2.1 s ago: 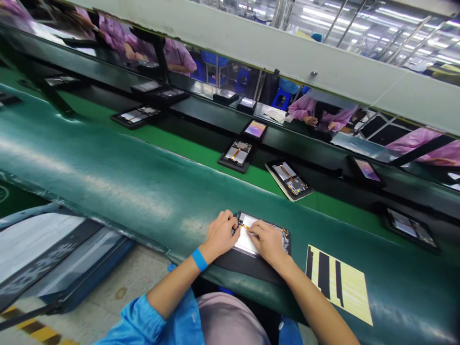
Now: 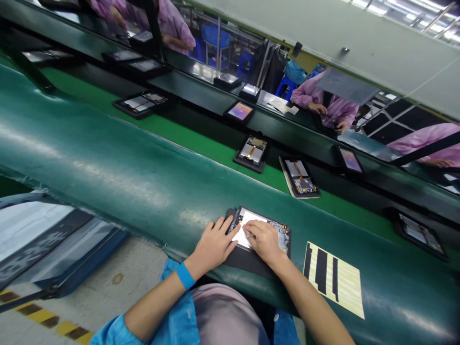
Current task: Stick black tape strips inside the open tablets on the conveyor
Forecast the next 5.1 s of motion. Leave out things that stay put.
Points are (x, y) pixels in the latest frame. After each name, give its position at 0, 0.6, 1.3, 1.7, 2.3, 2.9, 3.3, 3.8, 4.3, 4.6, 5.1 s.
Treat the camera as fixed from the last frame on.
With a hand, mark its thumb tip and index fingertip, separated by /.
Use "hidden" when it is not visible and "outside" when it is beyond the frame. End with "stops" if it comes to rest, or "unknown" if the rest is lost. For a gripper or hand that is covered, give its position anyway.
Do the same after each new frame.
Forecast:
yellow tape backing sheet: (333, 278) (333, 278) (333, 278) (333, 278) (333, 278) (333, 278) (333, 278) (332, 274) (331, 274) (332, 275) (332, 290)
black tape strip: hidden hidden hidden hidden hidden hidden (311, 261) (311, 261) (310, 260) (311, 257) (320, 252)
left hand: (235, 239)/(241, 226) (235, 239)/(241, 226) (235, 240)/(240, 226) (234, 240)/(240, 225) (234, 240)/(241, 225) (238, 238)/(244, 224) (303, 283)/(307, 264) (307, 279)/(309, 260) stops
right hand: (246, 229)/(242, 229) (246, 229)/(242, 230) (245, 229)/(240, 229) (242, 235)/(240, 228) (245, 222)/(243, 224) (279, 245)/(278, 242) (320, 250)/(316, 251) (314, 249)/(308, 249) (317, 250)/(312, 251) (319, 251)/(313, 252) (330, 254)/(324, 253)

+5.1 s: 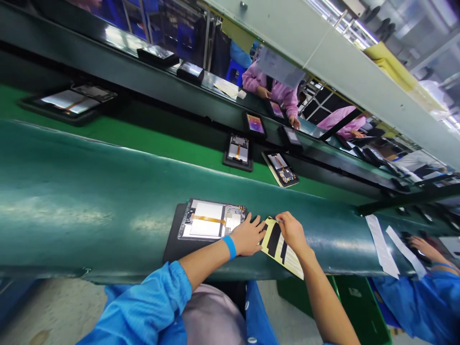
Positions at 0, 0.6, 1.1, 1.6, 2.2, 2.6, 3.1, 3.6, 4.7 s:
open tablet on black foam pad: (214, 220) (214, 220) (214, 220) (214, 220) (214, 220) (215, 222) (212, 149) (217, 145) (217, 145)
open tablet in black tray: (238, 150) (238, 150) (238, 150) (238, 150) (238, 150) (238, 150) (238, 150) (260, 156) (216, 211)
black tape strip: (272, 221) (281, 222) (200, 223) (191, 219) (190, 214) hidden hidden hidden hidden
left hand: (263, 248)/(266, 233) (259, 235)/(261, 229) (182, 242)/(188, 235) (184, 239)/(190, 227) (189, 237)/(194, 219) (181, 228)/(184, 209) (168, 239)/(172, 220) (167, 239)/(171, 223) (173, 235)/(173, 233)
right hand: (280, 220)/(276, 222) (279, 220)/(277, 224) (203, 224)/(201, 227) (200, 217)/(196, 219) (205, 217)/(202, 215) (218, 265)/(211, 249) (209, 176)/(208, 168) (262, 177)/(263, 173) (208, 217)/(203, 214)

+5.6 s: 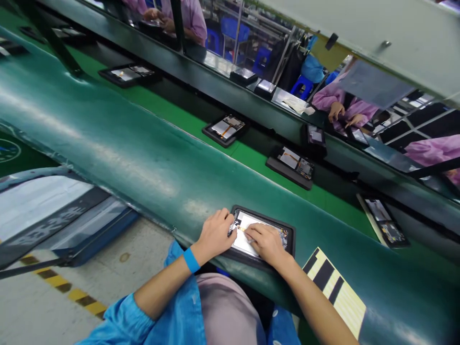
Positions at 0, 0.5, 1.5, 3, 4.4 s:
left hand: (233, 228)/(232, 226) (232, 228)/(232, 227) (231, 245)/(239, 231) (233, 245)/(237, 232) (307, 283)/(313, 267)
right hand: (248, 234)/(245, 234) (245, 234)/(242, 233) (244, 239)/(239, 232) (239, 225)/(239, 228) (323, 261)/(316, 260)

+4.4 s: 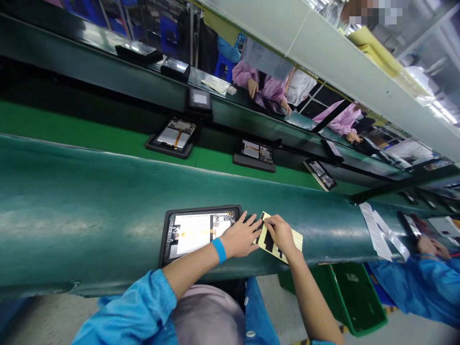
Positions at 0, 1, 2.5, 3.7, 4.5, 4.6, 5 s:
open tablet in black tray: (202, 235) (202, 235) (202, 235) (202, 235) (240, 188) (235, 194) (206, 215)
open tablet in black tray: (175, 135) (175, 135) (175, 135) (204, 143) (183, 159) (176, 148) (158, 144)
black tape strip: (261, 229) (261, 229) (177, 230) hidden hidden hidden hidden
left hand: (259, 247)/(262, 231) (261, 245)/(265, 228) (172, 261)/(178, 242) (185, 264)/(197, 239) (172, 176)/(175, 162) (170, 169)/(172, 152) (165, 199)/(166, 190)
right hand: (268, 222)/(264, 224) (265, 219)/(266, 224) (183, 232)/(181, 234) (212, 165)/(212, 161) (252, 210)/(251, 209) (246, 220)/(244, 218) (184, 268)/(178, 256)

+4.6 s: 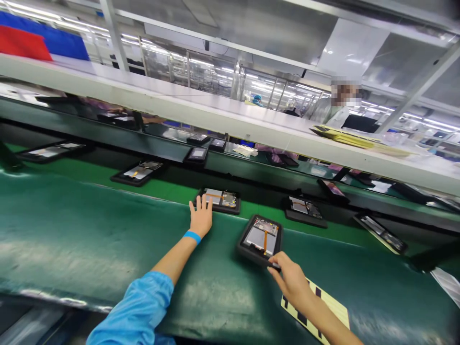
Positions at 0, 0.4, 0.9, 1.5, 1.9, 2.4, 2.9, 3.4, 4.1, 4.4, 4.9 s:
open tablet in black tray: (261, 239) (235, 260) (207, 287) (229, 274) (228, 270) stops
left hand: (211, 215)/(213, 201) (205, 240)/(206, 232) (171, 283)/(169, 274) (198, 270)/(200, 268) (205, 268)/(205, 268) (204, 285)/(210, 268) (206, 289)/(212, 265) stops
right hand: (272, 266)/(270, 265) (213, 319)/(209, 302) (217, 303)/(212, 299) (215, 293)/(210, 275) (215, 287)/(213, 269) (213, 288)/(213, 269) (213, 289)/(213, 269) (212, 292)/(212, 272) (212, 292)/(210, 271) (213, 292)/(210, 271) (218, 277)/(209, 272)

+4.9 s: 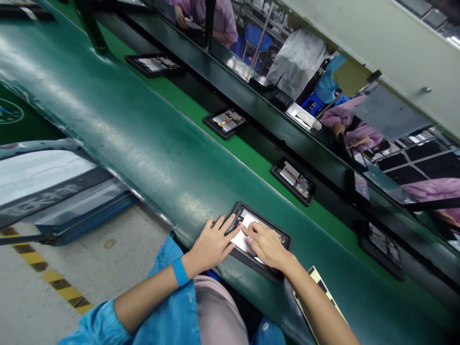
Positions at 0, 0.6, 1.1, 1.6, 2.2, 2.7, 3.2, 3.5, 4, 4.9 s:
yellow tape backing sheet: (322, 307) (322, 307) (322, 307) (322, 307) (328, 312) (326, 311) (325, 310) (325, 312) (325, 308) (340, 315)
black tape strip: hidden hidden hidden (303, 280) (303, 280) (301, 282) (300, 282) (303, 289) (317, 316) (309, 291)
left hand: (234, 244)/(243, 226) (235, 242)/(242, 227) (234, 242)/(242, 227) (251, 249)/(257, 238) (297, 309)/(306, 289) (299, 294)/(307, 282) (298, 291)/(307, 283) (296, 289)/(306, 284) (294, 289)/(306, 285) (317, 303)/(307, 317)
right hand: (248, 239)/(239, 228) (244, 222)/(243, 225) (249, 221)/(249, 226) (329, 266)/(324, 267) (315, 283)/(309, 280) (311, 285)/(304, 280) (312, 282)/(307, 282) (314, 294)/(308, 293) (329, 329)/(322, 325) (314, 292)/(308, 294)

